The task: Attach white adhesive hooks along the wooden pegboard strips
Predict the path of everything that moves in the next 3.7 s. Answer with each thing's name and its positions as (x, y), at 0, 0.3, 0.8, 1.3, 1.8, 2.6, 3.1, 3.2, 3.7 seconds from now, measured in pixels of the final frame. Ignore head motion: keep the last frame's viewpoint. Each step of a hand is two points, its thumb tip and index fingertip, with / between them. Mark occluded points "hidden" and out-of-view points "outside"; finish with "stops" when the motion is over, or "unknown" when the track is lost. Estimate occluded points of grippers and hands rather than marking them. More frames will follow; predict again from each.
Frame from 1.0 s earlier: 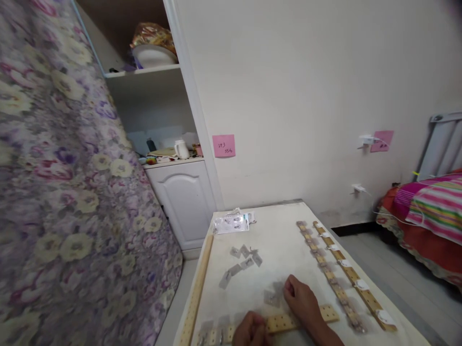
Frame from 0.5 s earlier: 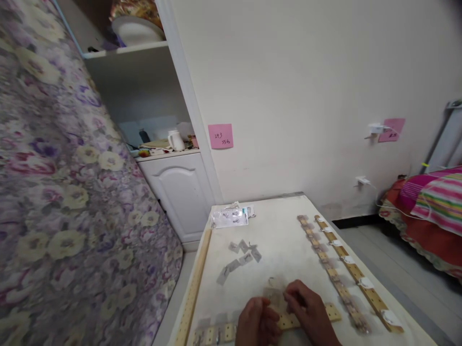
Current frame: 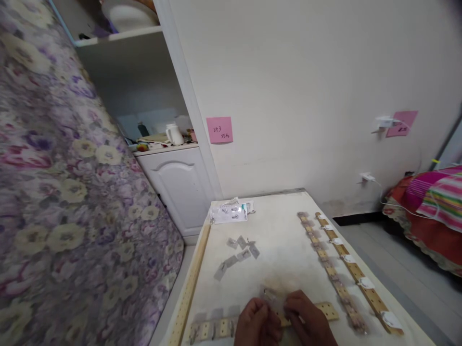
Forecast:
clear adhesive hook: (276, 306) (280, 311) (289, 331) (276, 323) (273, 321) stops
right hand: (290, 311)/(286, 316) (294, 315)/(288, 318) (293, 318)/(291, 317) (278, 311)/(268, 306) (273, 310)/(265, 306) (276, 320)/(265, 308) (276, 322)/(265, 307) (277, 321)/(266, 309) (279, 322)/(271, 315)

